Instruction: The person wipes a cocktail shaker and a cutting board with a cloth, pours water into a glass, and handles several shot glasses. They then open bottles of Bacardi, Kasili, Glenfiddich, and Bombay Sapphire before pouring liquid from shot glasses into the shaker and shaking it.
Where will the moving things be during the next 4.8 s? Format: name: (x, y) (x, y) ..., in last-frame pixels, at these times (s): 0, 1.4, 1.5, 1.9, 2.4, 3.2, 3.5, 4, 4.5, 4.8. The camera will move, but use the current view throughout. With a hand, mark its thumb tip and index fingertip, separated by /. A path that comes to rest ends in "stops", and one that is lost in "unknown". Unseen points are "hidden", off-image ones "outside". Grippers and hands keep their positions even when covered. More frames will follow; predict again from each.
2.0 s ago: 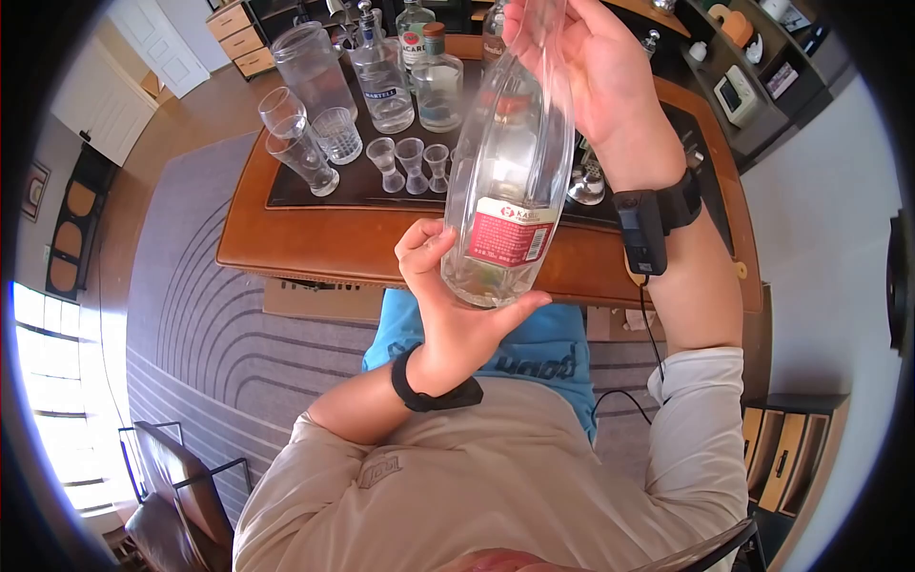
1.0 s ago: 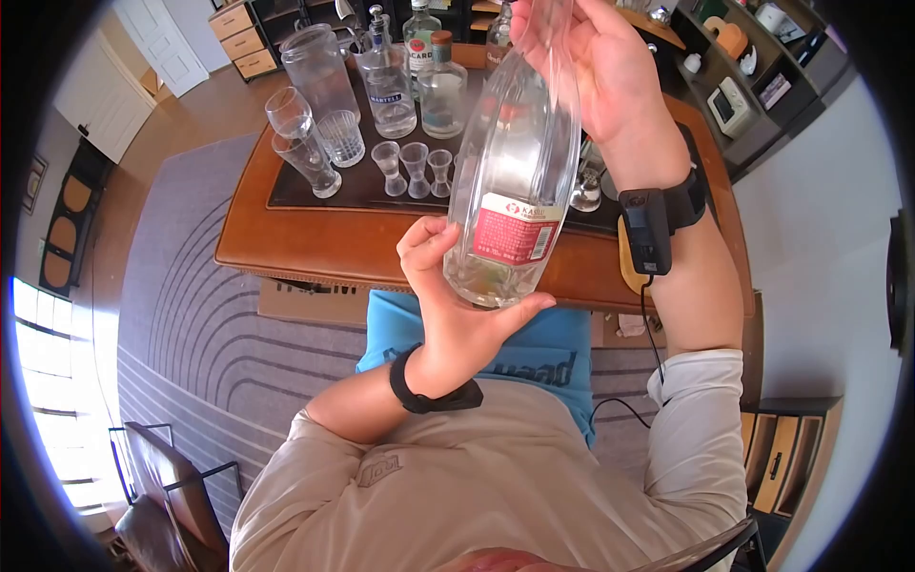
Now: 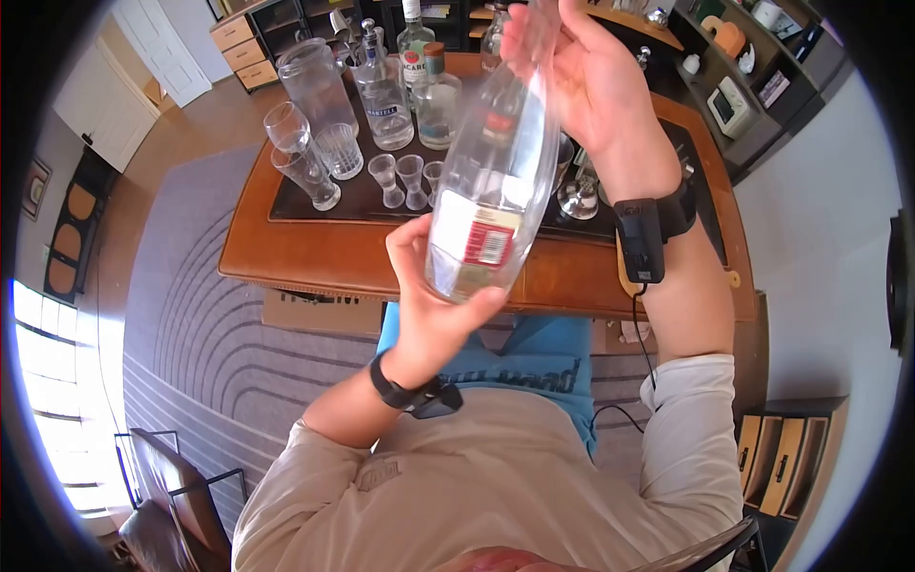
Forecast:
clear Kasili bottle with red label: (495, 172) (419, 216) (416, 216) (422, 211) (446, 206) (463, 209) (447, 211) (448, 200) (440, 205) (435, 210)
black-topped cork stopper: hidden (410, 144) (407, 146) hidden hidden hidden (498, 152) (567, 112) (655, 261) (644, 253)
left hand: (503, 293)/(429, 217) (444, 258)/(397, 195) (447, 252)/(399, 186) (453, 236)/(412, 186) (464, 231)/(434, 180) (475, 238)/(458, 182) (465, 245)/(459, 186) (458, 239)/(448, 176) (455, 239)/(436, 182) (455, 241)/(426, 183)
right hand: (571, 2)/(542, 3) (387, 187)/(394, 155) (389, 183)/(397, 150) (386, 151)/(422, 138) (447, 134)/(470, 141) (493, 139)/(496, 138) (501, 168)/(472, 146) (585, 129)/(552, 94) (639, 261)/(660, 240) (643, 262)/(671, 244)

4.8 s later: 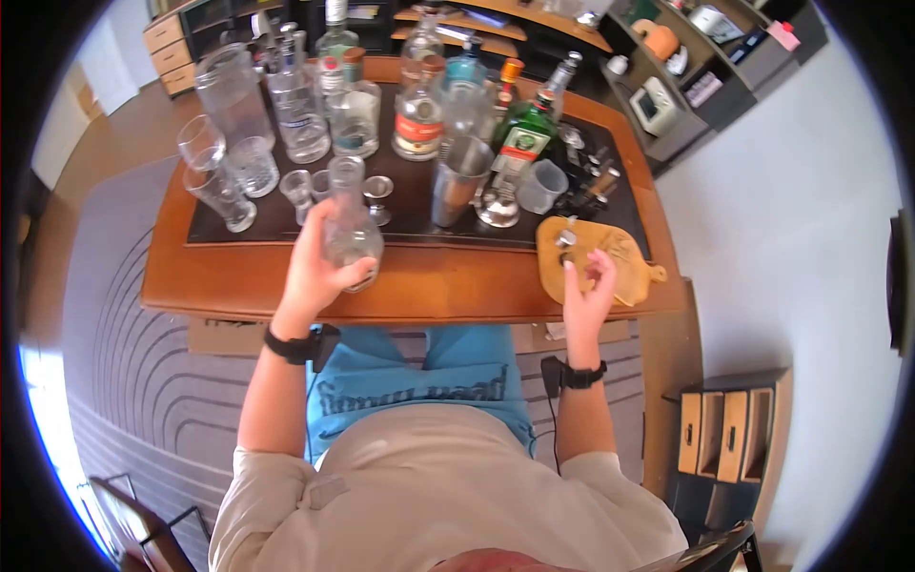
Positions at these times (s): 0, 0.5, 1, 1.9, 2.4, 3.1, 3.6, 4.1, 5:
clear Kasili bottle with red label: (350, 232) (334, 256) (236, 281) (234, 279) (234, 279) (233, 271) stops
left hand: (372, 263)/(340, 203) (364, 287)/(323, 223) (176, 360)/(213, 325) (152, 352)/(189, 317) (148, 352)/(185, 314) (129, 351)/(176, 306) unknown
right hand: (567, 268)/(595, 249) (310, 262)/(315, 220) (231, 203)/(235, 183) (279, 200)/(270, 207) unknown

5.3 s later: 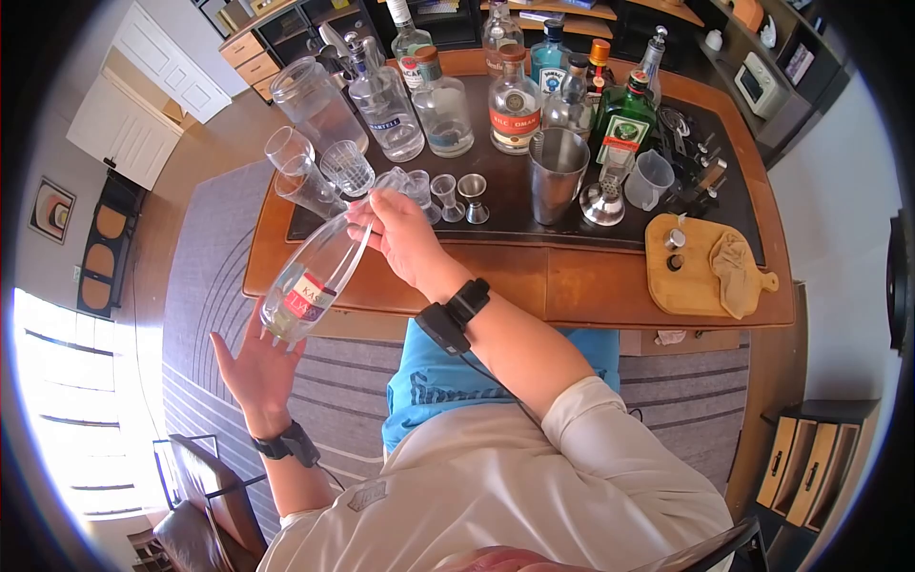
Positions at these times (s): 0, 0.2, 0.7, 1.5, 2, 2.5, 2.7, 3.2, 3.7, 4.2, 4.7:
clear Kasili bottle with red label: (320, 266) (328, 264) (362, 251) (491, 226) (497, 225) (500, 226) (495, 221) (506, 215) (490, 220) (491, 218) (488, 233)
black-topped cork stopper: (675, 260) (675, 260) (675, 260) (675, 260) (675, 260) (686, 255) (650, 215) (461, 159) (473, 156) (484, 153) (492, 151)
left hand: (214, 332)/(265, 295) (227, 327)/(276, 295) (279, 308)/(327, 281) (503, 284)/(484, 218) (502, 287)/(480, 226) (501, 286)/(475, 209) (508, 264)/(470, 185) (510, 223)/(494, 192) (502, 220)/(493, 198) (509, 218)/(496, 195) (517, 276)/(468, 187)
right hand: (376, 193)/(365, 203) (377, 192)/(364, 202) (375, 178)/(362, 187) (474, 203)/(478, 182) (693, 223)/(701, 213) (673, 264)/(681, 246) (638, 228)/(637, 194) (495, 174)/(443, 150) (452, 192)/(428, 126) (457, 182)/(421, 129) (459, 194)/(458, 101)

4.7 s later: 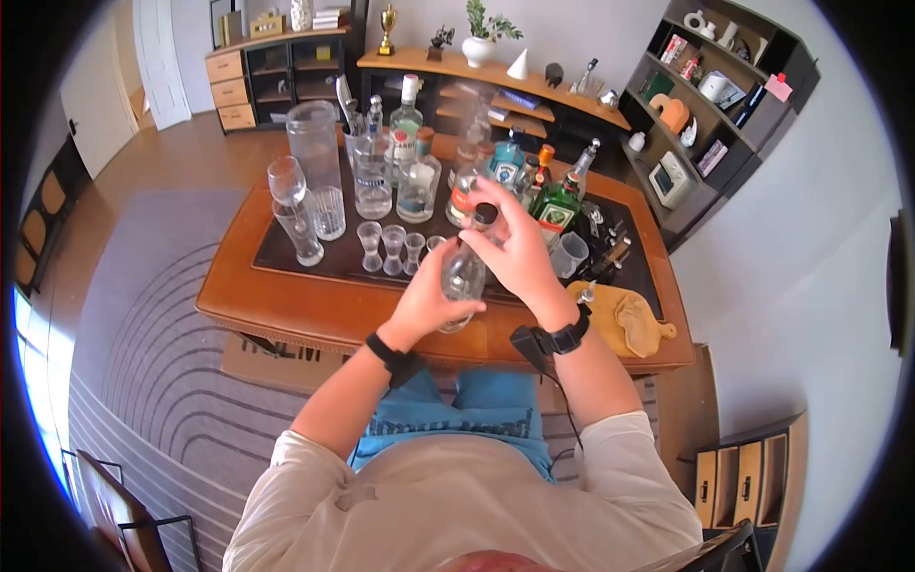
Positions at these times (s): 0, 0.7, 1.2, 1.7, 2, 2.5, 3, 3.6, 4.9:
clear Kasili bottle with red label: (463, 275) (485, 62) (476, 16) (454, 75) (448, 99) (443, 137) (438, 151) (441, 142) (441, 142)
black-topped cork stopper: (486, 214) outside outside (454, 23) (453, 43) hidden hidden hidden (449, 92)
left hand: (481, 308)/(453, 240) (458, 131)/(422, 70) outside/(451, 19) (423, 19)/(442, 63) (423, 30)/(442, 77) (425, 43)/(442, 92) (402, 29)/(430, 70) (341, 199)/(351, 187) (374, 256)/(372, 235)
right hand: (468, 236)/(484, 178) outside outside (445, 38)/(453, 24) (444, 61)/(448, 46) (434, 92)/(441, 83) (434, 111)/(437, 97) (434, 74)/(445, 51) (376, 270)/(399, 253)

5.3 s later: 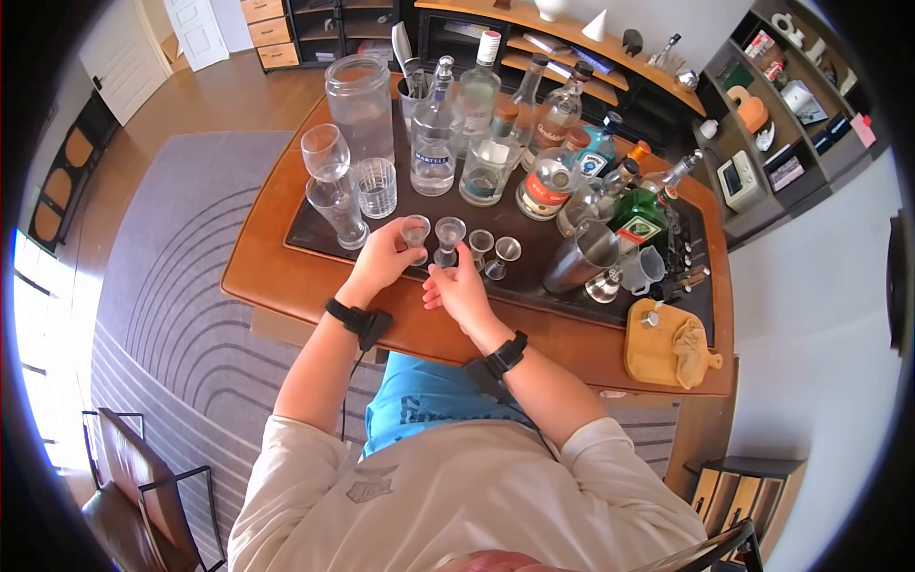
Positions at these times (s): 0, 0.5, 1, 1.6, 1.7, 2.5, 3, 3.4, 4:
clear hourglass shot glass: (415, 237) (398, 244) (418, 240) (570, 229) (571, 225) (591, 228) (601, 223) (606, 215) (624, 209)
clear hourglass shot glass: (449, 240) (440, 244) (477, 272) (659, 259) (655, 257) (641, 248) (640, 241) (644, 233) (652, 224)
left hand: (420, 254)/(419, 228) (404, 260)/(402, 231) (422, 261)/(410, 226) (558, 242)/(561, 198) (558, 238)/(559, 196) (569, 235)/(588, 209) (577, 225)/(599, 203) (584, 217)/(600, 197) (596, 208)/(613, 190)
right hand: (431, 267)/(451, 244) (430, 256)/(436, 252) (470, 288)/(468, 283) (660, 278)/(658, 265) (657, 275)/(656, 262) (643, 266)/(647, 252) (644, 260)/(650, 246) (649, 250)/(656, 235) (659, 244)/(667, 228)

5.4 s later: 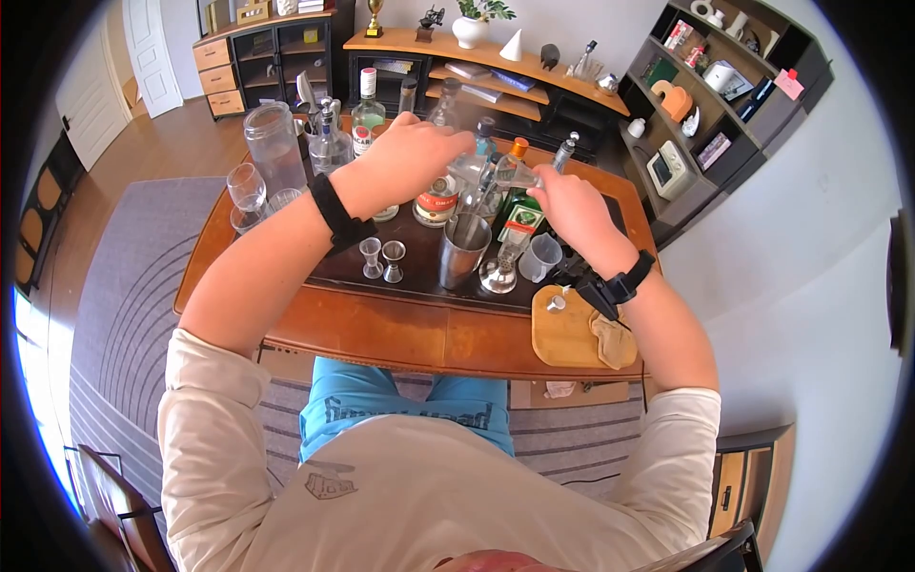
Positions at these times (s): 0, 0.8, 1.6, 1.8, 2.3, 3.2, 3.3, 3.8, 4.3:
clear hourglass shot glass: (463, 169) (472, 170) (472, 182) (473, 185) (468, 187) (337, 196) (319, 213) (309, 240) (303, 255)
clear hourglass shot glass: (519, 176) (521, 176) (520, 178) (520, 179) (516, 181) (482, 212) (475, 212) (481, 212) (366, 282)
left hand: (437, 169)/(461, 151) (447, 157)/(472, 152) (452, 166)/(471, 166) (450, 171)/(473, 171) (447, 175)/(467, 175) (345, 217)/(338, 173) (327, 231)/(315, 190) (314, 256)/(300, 221) (311, 272)/(295, 244)
right hand: (534, 191)/(541, 179) (535, 191)/(545, 178) (536, 192)/(550, 186) (536, 192)/(550, 188) (535, 192)/(545, 183) (506, 208)/(502, 197) (502, 210)/(495, 196) (505, 217)/(495, 196) (360, 299)/(365, 279)

